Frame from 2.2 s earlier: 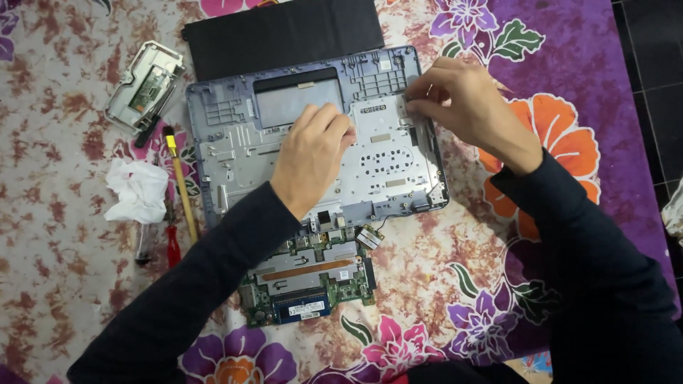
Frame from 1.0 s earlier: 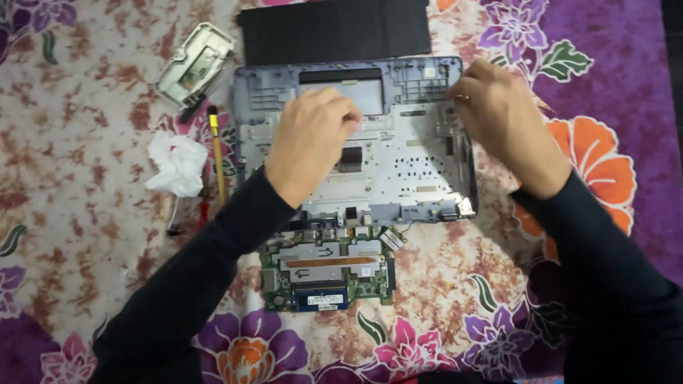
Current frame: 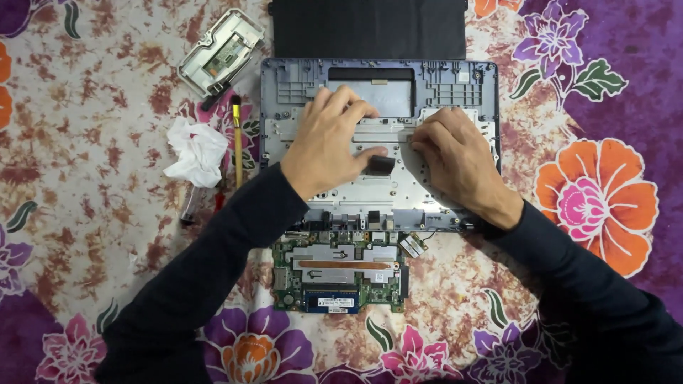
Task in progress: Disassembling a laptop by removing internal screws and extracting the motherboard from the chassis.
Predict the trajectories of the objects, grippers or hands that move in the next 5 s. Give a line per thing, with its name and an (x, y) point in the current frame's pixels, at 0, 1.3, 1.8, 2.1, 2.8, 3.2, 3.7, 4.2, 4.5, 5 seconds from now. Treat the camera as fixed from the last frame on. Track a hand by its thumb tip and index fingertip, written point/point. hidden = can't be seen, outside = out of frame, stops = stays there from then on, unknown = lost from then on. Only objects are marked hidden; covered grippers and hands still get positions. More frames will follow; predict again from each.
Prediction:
left hand: (384, 155)/(372, 119) (349, 155)/(389, 118) (351, 152)/(376, 119) (351, 154)/(365, 116) (356, 163)/(361, 122) (350, 104)/(351, 109) (334, 109)/(373, 116) (331, 96)/(365, 114) (309, 100)/(320, 112) (291, 150)/(318, 119)
right hand: (417, 139)/(414, 143) (421, 139)/(420, 142) (424, 139)/(422, 142) (424, 137)/(423, 143) (422, 143)/(422, 142) (424, 137)/(424, 141) (426, 131)/(425, 136) (427, 133)/(427, 139) (433, 138)/(430, 140) (426, 141)/(427, 142)

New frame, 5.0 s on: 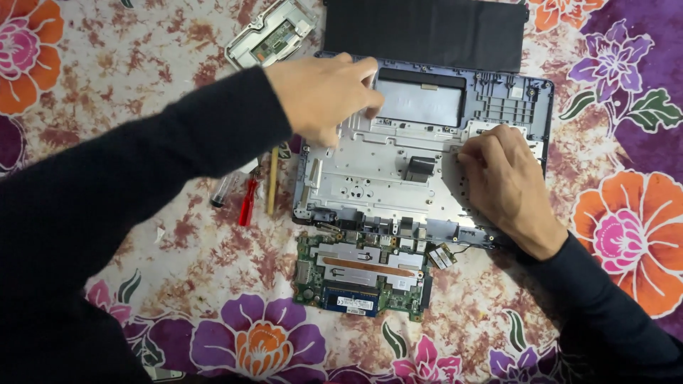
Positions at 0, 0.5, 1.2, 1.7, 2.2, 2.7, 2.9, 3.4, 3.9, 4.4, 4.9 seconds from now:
clear-handled screwdriver: (223, 189) (223, 189) (177, 224) (338, 114) (459, 24) (427, 77) (429, 76) (409, 77) (407, 81) (410, 85) (412, 86)
left hand: (330, 146)/(360, 118) (216, 101)/(227, 106) (192, 236)/(174, 232) (294, 206)/(274, 148) (243, 194)/(237, 161) (283, 188)/(275, 147) (300, 184)/(302, 145) (340, 168)/(331, 119) (348, 164)/(326, 106) stops
right hand: (469, 154)/(471, 155) (442, 168)/(448, 163) (210, 228)/(171, 211) (323, 127)/(323, 111) (442, 38)/(463, 7) (429, 68)/(443, 58) (435, 79)/(438, 69) (408, 84)/(402, 68) (410, 99)/(400, 78) (408, 100)/(405, 83) (408, 97)/(402, 79)

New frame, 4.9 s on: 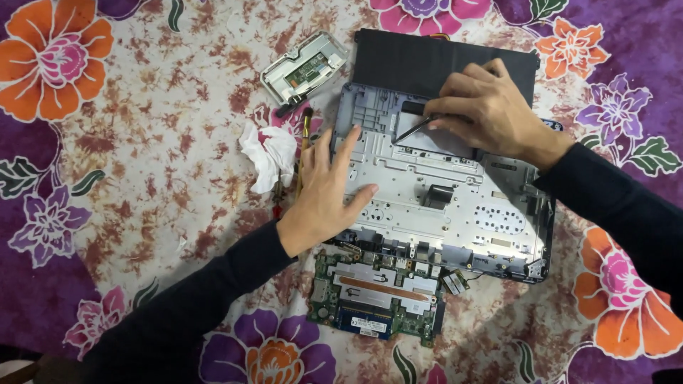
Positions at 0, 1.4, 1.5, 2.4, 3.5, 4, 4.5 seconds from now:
clear-handled screwdriver: (434, 116) (429, 112) (429, 113) (434, 123) (471, 118) (458, 119) (443, 112)
left hand: (375, 184)/(356, 128) (413, 166)/(386, 138) (413, 171)/(391, 135) (412, 175)/(388, 138) stops
right hand: (432, 127)/(426, 109) (426, 121)/(424, 111) (425, 121)/(424, 113) (428, 129)/(433, 123) (471, 129)/(464, 115) (463, 129)/(445, 124) (446, 139)/(427, 134)

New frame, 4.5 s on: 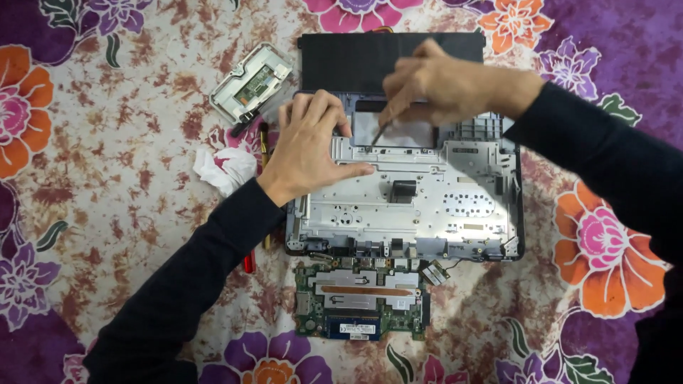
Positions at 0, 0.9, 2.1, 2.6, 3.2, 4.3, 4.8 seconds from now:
clear-handled screwdriver: (396, 105) (396, 102) (463, 99) (462, 100) (448, 96) (479, 87) (458, 86)
left hand: (374, 173)/(341, 138) (375, 174)/(341, 139) (382, 179)/(379, 150) (381, 190)/(395, 150) (406, 269)/(401, 165) (395, 274)/(415, 158) (396, 273)/(414, 156)
right hand: (403, 132)/(384, 129) (395, 126)/(382, 124) (453, 122)/(449, 121) (449, 119)/(444, 119) (446, 121)/(427, 118) (470, 108)/(461, 111) (456, 120)/(450, 119)

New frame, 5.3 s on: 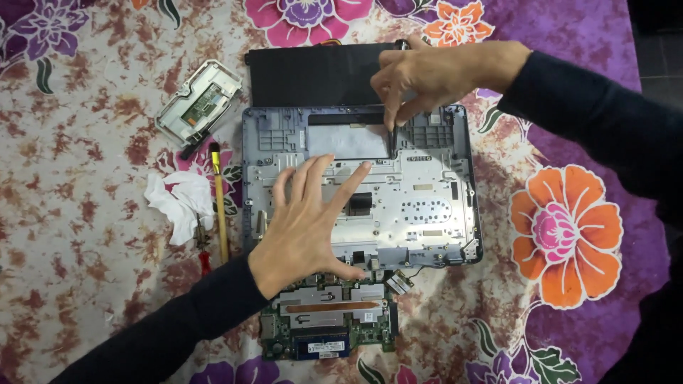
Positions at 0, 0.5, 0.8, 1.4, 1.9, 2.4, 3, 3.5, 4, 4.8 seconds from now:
clear-handled screwdriver: (396, 101) (411, 101) (409, 99) (415, 106) (402, 104) (391, 97) (457, 89) (460, 91) (451, 102) (525, 74)
left hand: (367, 282)/(365, 166) (365, 279)/(365, 168) (368, 278)/(366, 168) (362, 283)/(362, 174) (363, 285)/(363, 174) (362, 284)/(362, 174) (362, 282)/(362, 177) stops
right hand: (399, 132)/(393, 134) (409, 130)/(400, 136) (406, 117)/(411, 134) (413, 136)/(406, 129) (404, 137)/(396, 137) (388, 138)/(402, 134) (446, 124)/(444, 118) (451, 124)/(444, 118) (444, 136)/(444, 126) (484, 112)/(500, 105)

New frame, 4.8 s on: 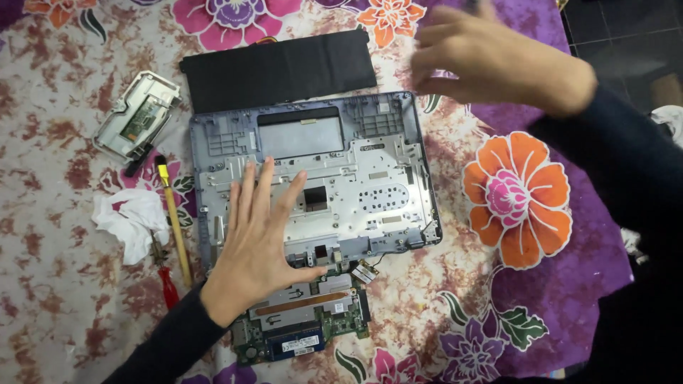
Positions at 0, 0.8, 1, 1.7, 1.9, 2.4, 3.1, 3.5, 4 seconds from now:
clear-handled screwdriver: (446, 51) (476, 112) (479, 123) (474, 124) (478, 130) (482, 129) (495, 170) (487, 156) (480, 164)
left hand: (326, 274)/(303, 174) (266, 257)/(205, 184) (261, 250)/(207, 190) (260, 250)/(204, 191) (259, 249)/(204, 192) (255, 246)/(199, 192) (241, 250)/(203, 206) stops
right hand: (416, 93)/(430, 84) (458, 116)/(461, 130) (454, 135)/(455, 139) (449, 136)/(452, 136) (450, 136)/(453, 141) (461, 139)/(458, 131) (501, 175)/(476, 177) (470, 156)/(474, 170) (464, 170)/(451, 162)

